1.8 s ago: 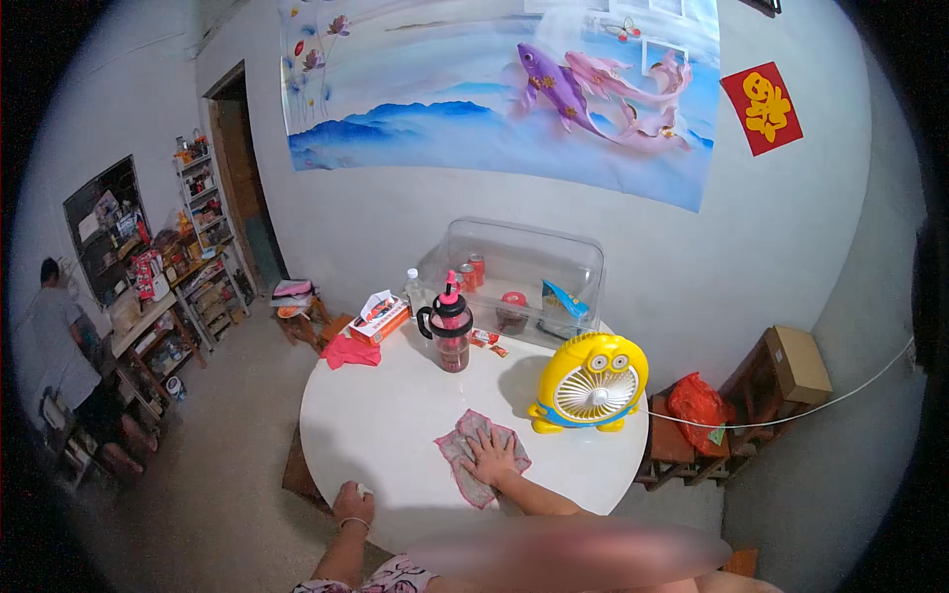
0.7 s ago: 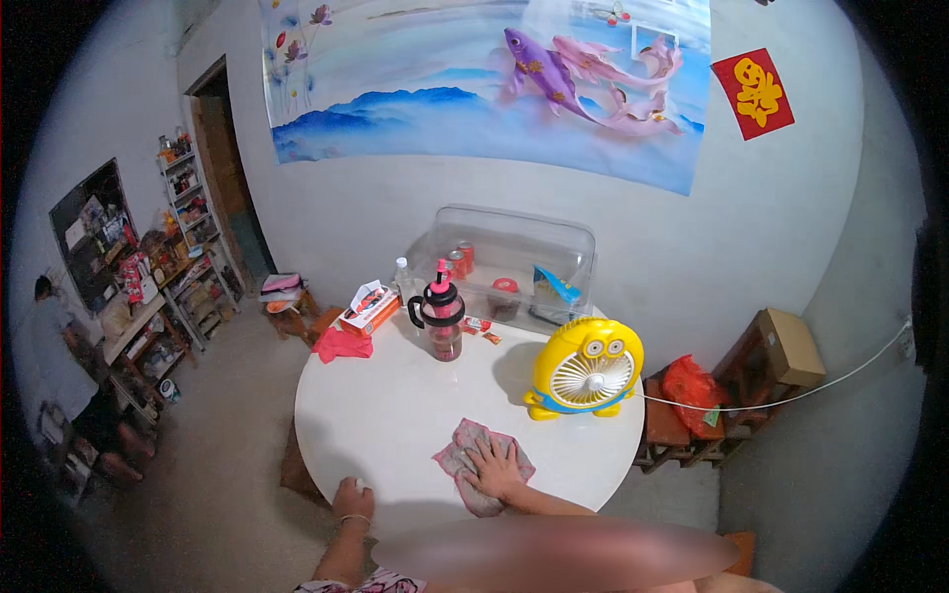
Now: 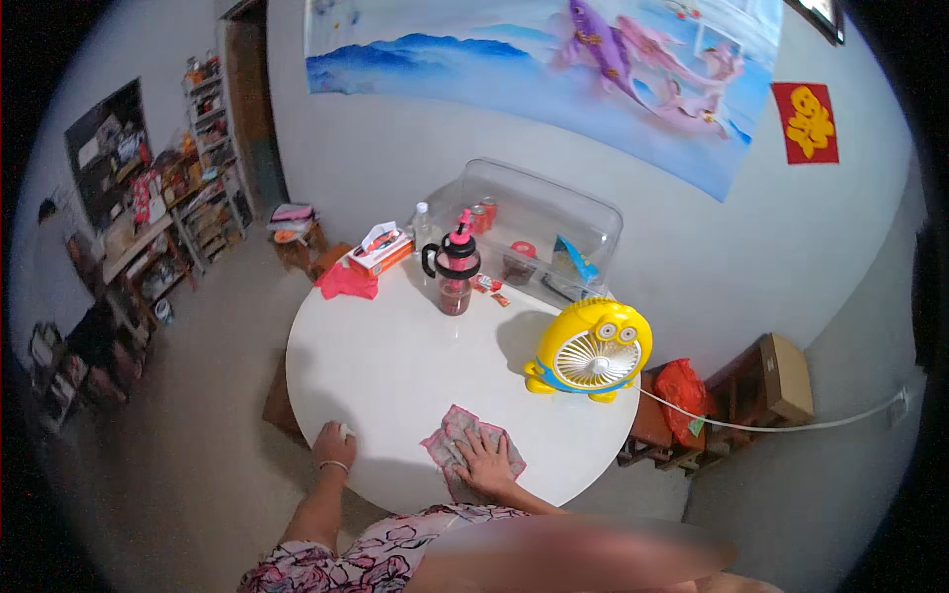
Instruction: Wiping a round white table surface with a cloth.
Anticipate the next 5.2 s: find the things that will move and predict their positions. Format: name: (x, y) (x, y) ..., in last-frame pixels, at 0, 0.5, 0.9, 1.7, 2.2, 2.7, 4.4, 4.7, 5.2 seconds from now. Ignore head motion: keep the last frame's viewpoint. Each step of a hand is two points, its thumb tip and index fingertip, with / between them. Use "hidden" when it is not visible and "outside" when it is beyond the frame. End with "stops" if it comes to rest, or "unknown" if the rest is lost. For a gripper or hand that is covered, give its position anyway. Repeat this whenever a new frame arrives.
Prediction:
grey cloth with pink edging: (472, 452) (461, 425) (460, 417) (460, 446) hidden hidden (480, 425) stops
right hand: (454, 469)/(458, 441) (441, 431)/(452, 405) (441, 423)/(451, 397) (444, 463)/(449, 435) unknown

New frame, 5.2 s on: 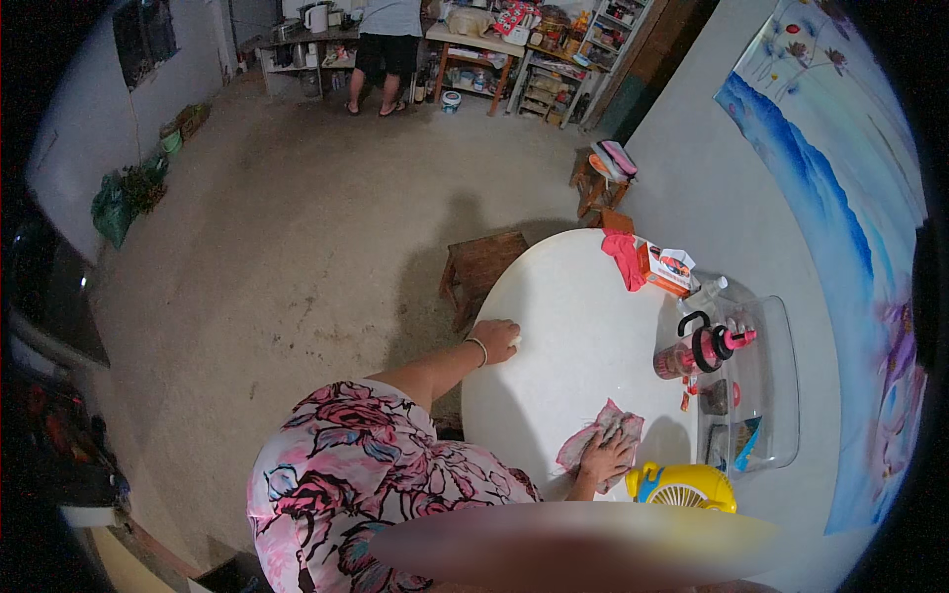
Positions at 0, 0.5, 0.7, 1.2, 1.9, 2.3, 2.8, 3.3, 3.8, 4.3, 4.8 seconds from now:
grey cloth with pink edging: (599, 444) (599, 443) (600, 444) (600, 446) (598, 447) (588, 447) (564, 440) (545, 434) (555, 426) (597, 391) (621, 337)
crumpled white tissue: (516, 339) (514, 337) (514, 337) (515, 342) (512, 343) (513, 340) (511, 338) (511, 338) (515, 341) (525, 333) (530, 321)
left hand: (512, 348)/(511, 336) (509, 347)/(509, 336) (510, 347)/(509, 336) (510, 353)/(510, 340) (508, 353)/(508, 339) (508, 349)/(509, 335) (507, 347)/(508, 335) (508, 348)/(508, 334) (512, 346)/(512, 334) (522, 337)/(524, 328) (527, 321)/(529, 313)

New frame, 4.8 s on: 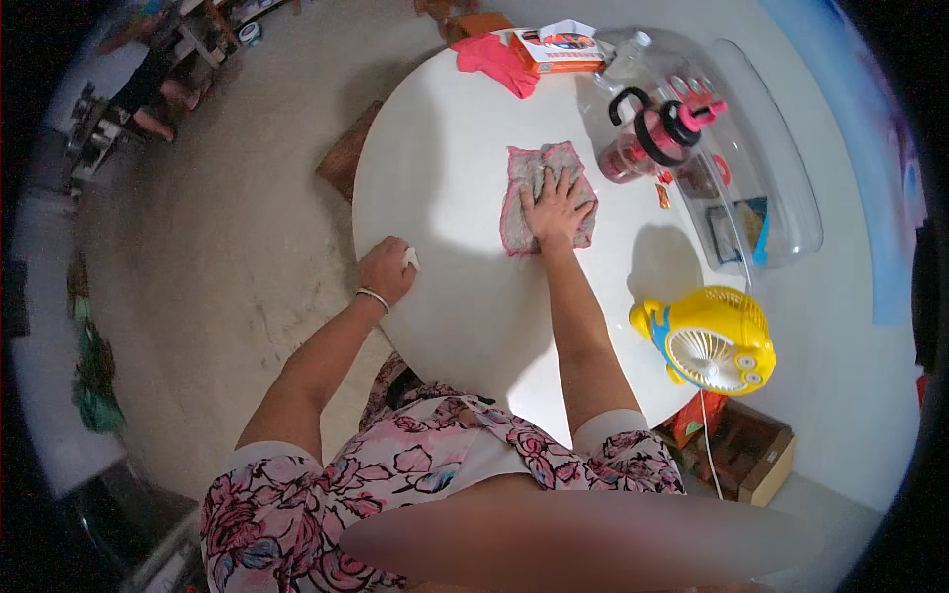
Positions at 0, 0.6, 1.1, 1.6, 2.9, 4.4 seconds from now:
grey cloth with pink edging: (547, 197) (482, 96) (434, 207) (595, 352) (593, 435) (548, 385)
crumpled white tissue: (409, 258) (419, 266) (413, 260) (419, 283) (404, 291) (402, 287)
left hand: (406, 261)/(402, 250) (413, 273)/(410, 258) (409, 267)/(406, 252) (420, 292)/(412, 279) (405, 300)/(399, 286) (402, 294)/(396, 283)
right hand: (524, 191)/(552, 171) (452, 93)/(477, 71) (413, 226)/(414, 190) (574, 347)/(604, 324) (577, 428)/(605, 415) (522, 383)/(548, 362)

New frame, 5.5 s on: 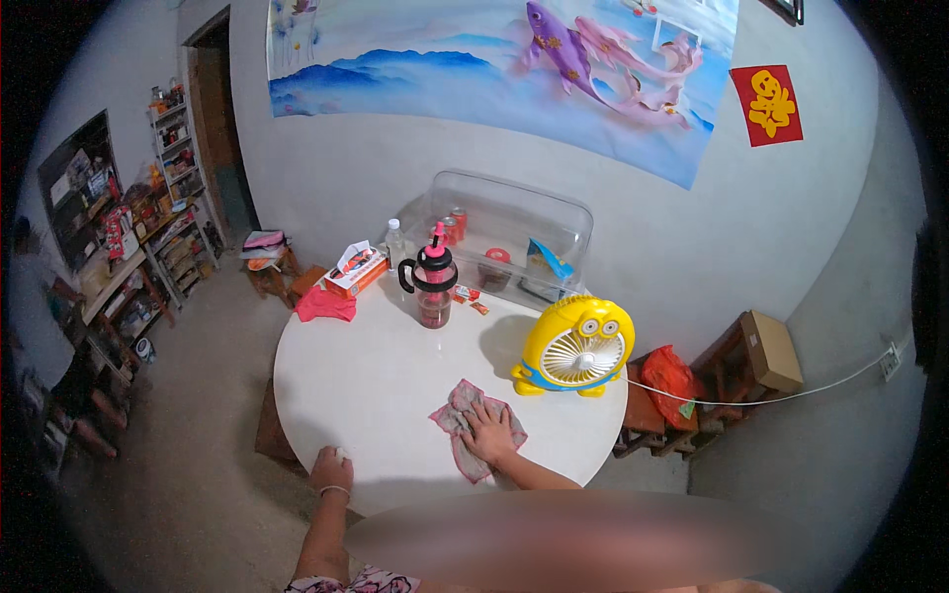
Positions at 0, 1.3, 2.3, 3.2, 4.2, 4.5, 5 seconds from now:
grey cloth with pink edging: (477, 428) (442, 467) (448, 465) (482, 457) (496, 466) (485, 444) (481, 452)
right hand: (462, 435)/(466, 413) (420, 492)/(419, 460) (427, 484)/(424, 454) (460, 472)/(467, 444) (477, 489)/(476, 461) (463, 457)/(470, 430) unknown

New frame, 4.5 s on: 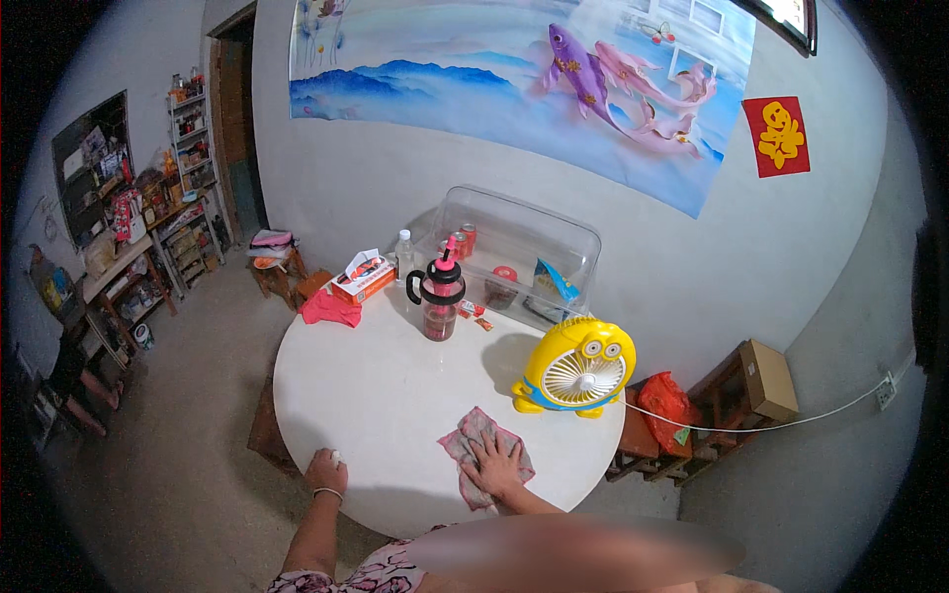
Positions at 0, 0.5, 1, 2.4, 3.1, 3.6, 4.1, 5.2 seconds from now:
grey cloth with pink edging: (486, 455) (481, 462) (476, 469) (466, 462) (485, 494) (472, 475) (437, 461) (455, 479)

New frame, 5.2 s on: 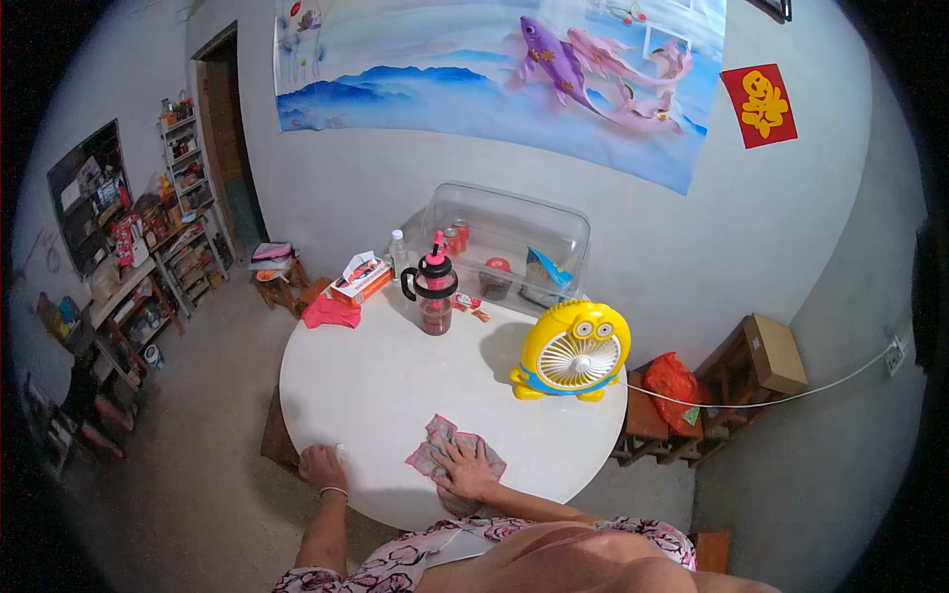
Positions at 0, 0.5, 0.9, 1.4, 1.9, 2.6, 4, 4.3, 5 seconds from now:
grey cloth with pink edging: (455, 463) (460, 461) (459, 460) (458, 460) (458, 457) hidden (459, 448) (459, 451) (443, 431)

